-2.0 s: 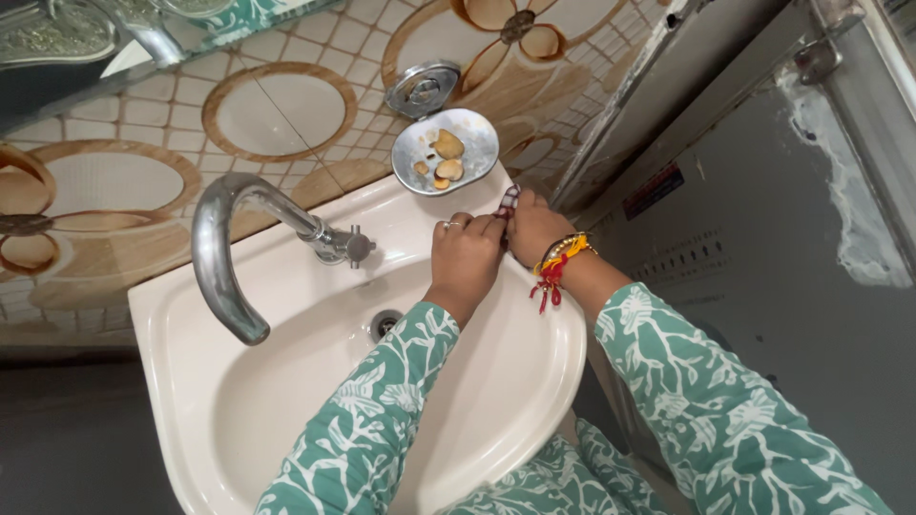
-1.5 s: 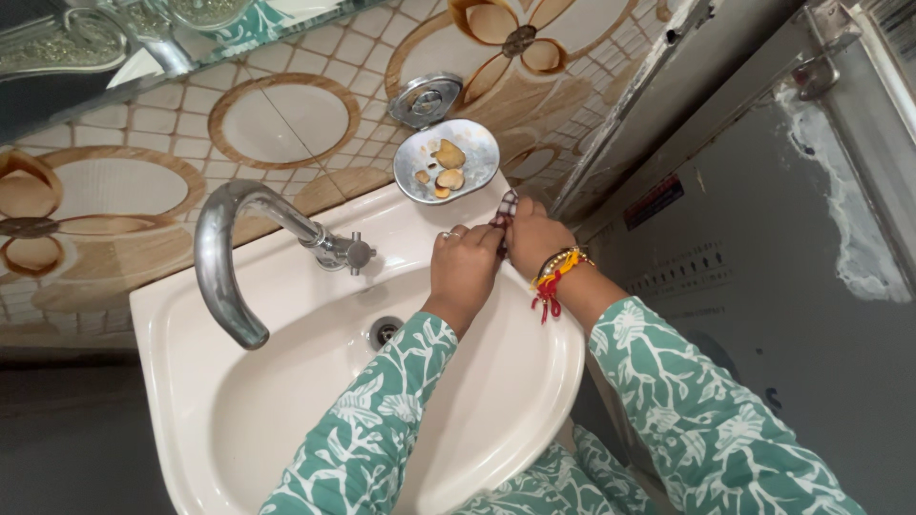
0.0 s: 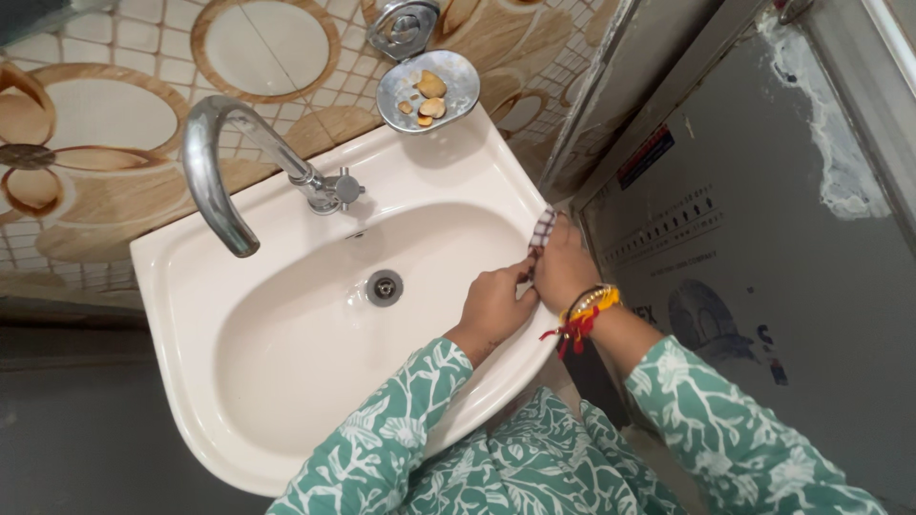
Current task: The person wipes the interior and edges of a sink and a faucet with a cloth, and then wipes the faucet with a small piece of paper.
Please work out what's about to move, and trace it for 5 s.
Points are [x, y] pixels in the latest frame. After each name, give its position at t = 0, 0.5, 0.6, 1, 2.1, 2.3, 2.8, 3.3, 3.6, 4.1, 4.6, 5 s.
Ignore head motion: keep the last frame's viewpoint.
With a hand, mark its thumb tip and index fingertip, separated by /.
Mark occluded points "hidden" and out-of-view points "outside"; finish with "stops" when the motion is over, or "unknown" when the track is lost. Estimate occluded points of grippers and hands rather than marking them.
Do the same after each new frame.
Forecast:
checkered cloth: [541, 235] [537, 224] [541, 235] [554, 263] [527, 207] [543, 229] [553, 287] [551, 269] [537, 242] [533, 230] [551, 274] [553, 290]
left hand: [534, 290]/[537, 262] [544, 271]/[534, 247] [545, 283]/[538, 264] [550, 312]/[545, 298] [528, 266]/[519, 234] [525, 260]/[521, 229] [547, 280]/[582, 236] [550, 228]/[565, 210] [537, 211]/[547, 184] [530, 199]/[545, 173] [552, 253]/[573, 221] [553, 268]/[580, 239]
right hand: [542, 254]/[564, 213] [539, 236]/[556, 199] [542, 249]/[561, 217] [547, 280]/[577, 247] [530, 228]/[547, 178] [543, 249]/[566, 202] [552, 299]/[573, 249] [557, 258]/[564, 230] [541, 230]/[550, 207] [543, 222]/[552, 189] [558, 275]/[577, 239] [555, 289]/[585, 254]

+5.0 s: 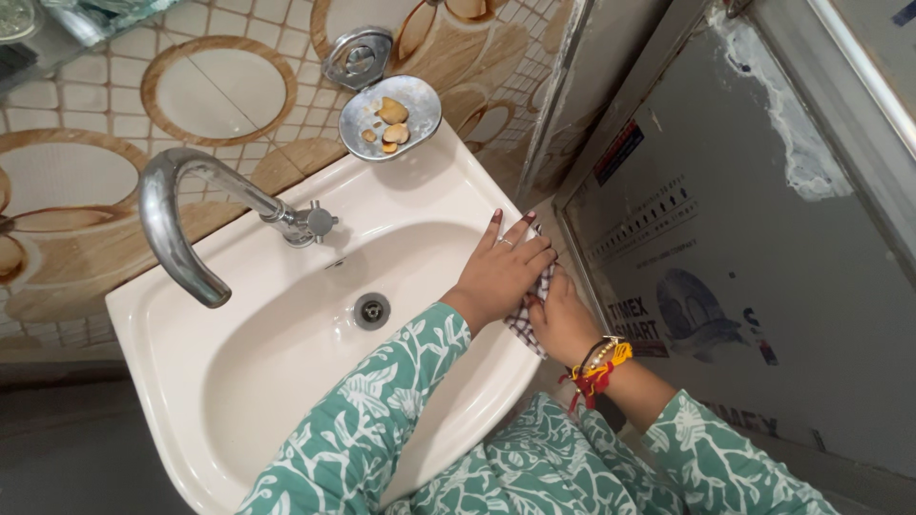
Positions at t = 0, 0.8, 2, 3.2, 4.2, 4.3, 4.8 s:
checkered cloth: [531, 305] [504, 237] [531, 288] [527, 277] [491, 358] [475, 378] [392, 475]
left hand: [527, 283]/[551, 252] [498, 224]/[510, 189] [525, 269]/[544, 240] [522, 261]/[537, 226] [457, 377]/[469, 357] [444, 400]/[456, 376] [364, 491]/[370, 478]
right hand: [533, 303]/[559, 265] [513, 233]/[519, 204] [535, 289]/[555, 254] [537, 278]/[553, 240] [492, 390]/[487, 351] [478, 408]/[471, 373] [393, 485]/[388, 457]

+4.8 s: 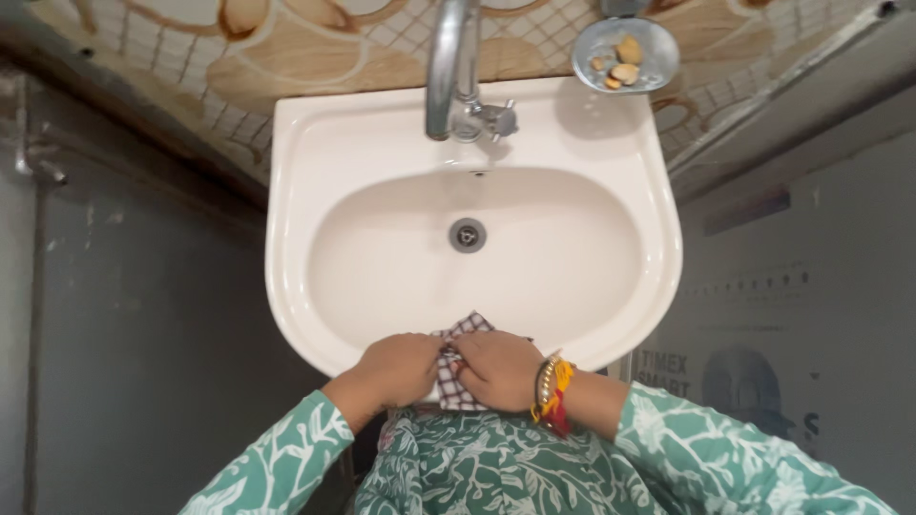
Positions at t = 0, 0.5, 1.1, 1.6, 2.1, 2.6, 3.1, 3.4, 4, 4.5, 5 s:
checkered cloth: [458, 363] [429, 329] [493, 322] [435, 370] [376, 341] [445, 320] [426, 368] [376, 375] [313, 368] [300, 350] [279, 320]
left hand: [430, 363]/[434, 358] [408, 350]/[410, 344] [483, 344]/[482, 342] [411, 382]/[414, 364] [346, 363]/[363, 336] [434, 345]/[431, 339] [399, 381]/[400, 361] [347, 389]/[347, 352] [281, 372]/[231, 353] [315, 356]/[314, 346] [288, 320]/[285, 313]
right hand: [462, 370]/[460, 347] [429, 352]/[420, 333] [490, 343]/[491, 337] [429, 378]/[437, 359] [364, 362]/[369, 332] [440, 343]/[441, 328] [426, 380]/[419, 346] [376, 396]/[374, 343] [339, 357]/[338, 329] [327, 388]/[319, 376] [312, 365]/[278, 351]

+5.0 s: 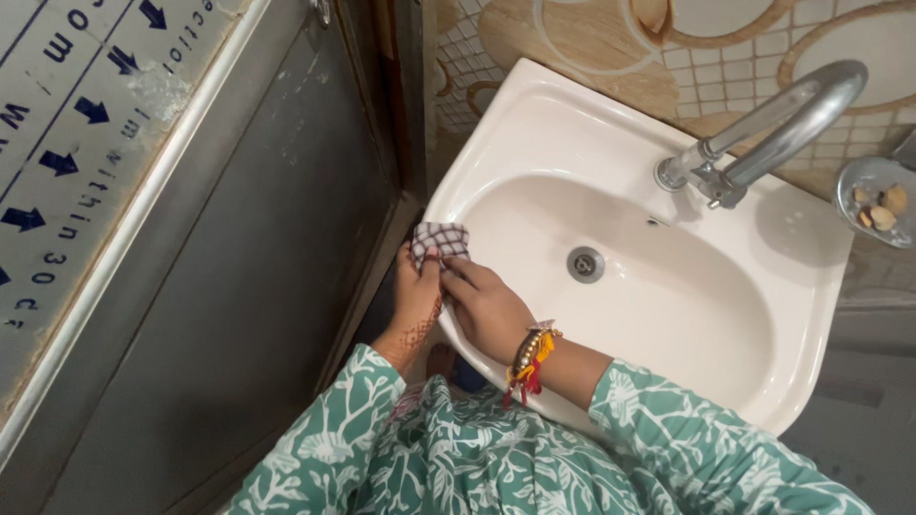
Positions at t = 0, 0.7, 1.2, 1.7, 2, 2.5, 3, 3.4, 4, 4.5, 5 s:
checkered cloth: [439, 245] [448, 188] [428, 251] [436, 273] [438, 239] [452, 197] [444, 220] [441, 255] [438, 249] [434, 198] [442, 161]
left hand: [434, 248]/[428, 240] [443, 197]/[434, 178] [428, 265]/[409, 239] [440, 285]/[411, 262] [435, 250]/[417, 230] [445, 206]/[435, 189] [440, 233]/[423, 210] [439, 270]/[419, 245] [438, 259]/[418, 235] [434, 207]/[417, 187] [441, 173]/[428, 154]
right hand: [456, 304]/[441, 272] [448, 246]/[438, 217] [445, 310]/[431, 288] [464, 330]/[448, 311] [457, 292]/[438, 276] [460, 248]/[448, 238] [455, 274]/[442, 257] [466, 310]/[449, 292] [463, 305]/[447, 284] [443, 245]/[436, 224] [443, 206]/[435, 184]

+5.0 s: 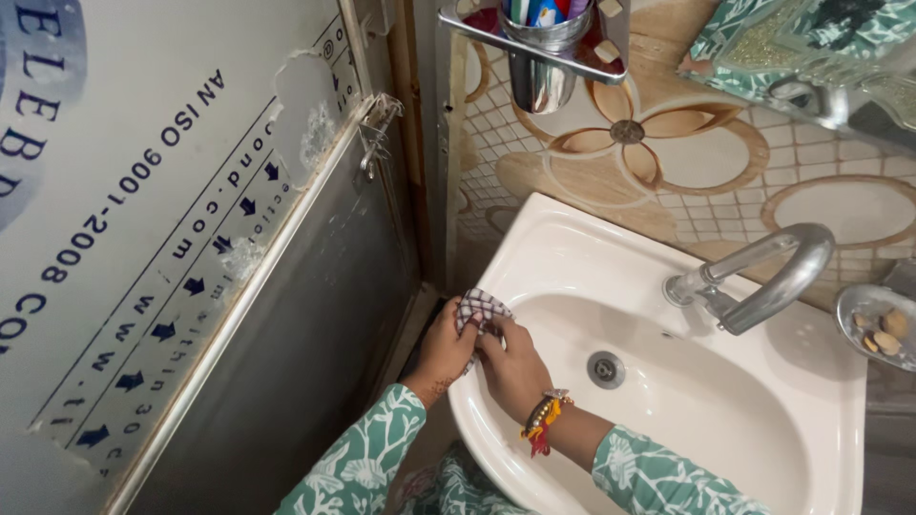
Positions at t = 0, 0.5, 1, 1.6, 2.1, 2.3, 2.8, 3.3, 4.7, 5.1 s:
checkered cloth: [479, 310] [466, 361] [469, 401] [471, 331] [505, 275] [521, 254] [515, 256] [532, 256] [549, 230] [563, 216]
left hand: [477, 318]/[464, 298] [464, 374]/[446, 347] [472, 407]/[451, 386] [471, 338]/[457, 312] [497, 279]/[485, 272] [506, 268]/[489, 240] [494, 293]/[490, 258] [522, 293]/[526, 266] [534, 266]/[540, 234] [556, 256]/[565, 224]
right hand: [483, 355]/[477, 337] [475, 410]/[469, 391] [493, 446]/[485, 434] [477, 375]/[469, 358] [510, 312]/[501, 292] [523, 289]/[516, 268] [530, 282]/[512, 260] [561, 287]/[543, 275] [572, 269]/[555, 241] [591, 260]/[584, 230]

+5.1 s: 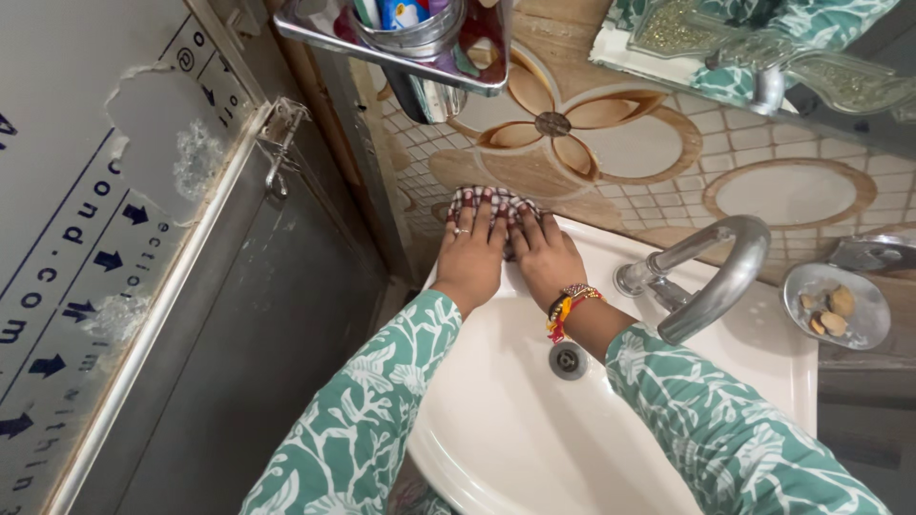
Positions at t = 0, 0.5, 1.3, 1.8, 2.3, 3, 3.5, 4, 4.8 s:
checkered cloth: [494, 209] [501, 229] [489, 221] [517, 263] [505, 239] [525, 279] [538, 290] [573, 313] [546, 306]
left hand: [493, 251]/[499, 216] [486, 275]/[495, 242] [490, 275]/[497, 236] [491, 299]/[506, 275] [488, 284]/[501, 251] [492, 308]/[512, 287] [514, 328]/[531, 300] [547, 329]/[562, 314] [503, 328]/[515, 318]
right hand: [528, 253]/[517, 222] [517, 273]/[513, 256] [523, 262]/[517, 236] [535, 302]/[526, 280] [526, 281]/[517, 253] [533, 321]/[531, 290] [564, 334]/[552, 312] [589, 365]/[585, 331] [558, 345]/[543, 320]

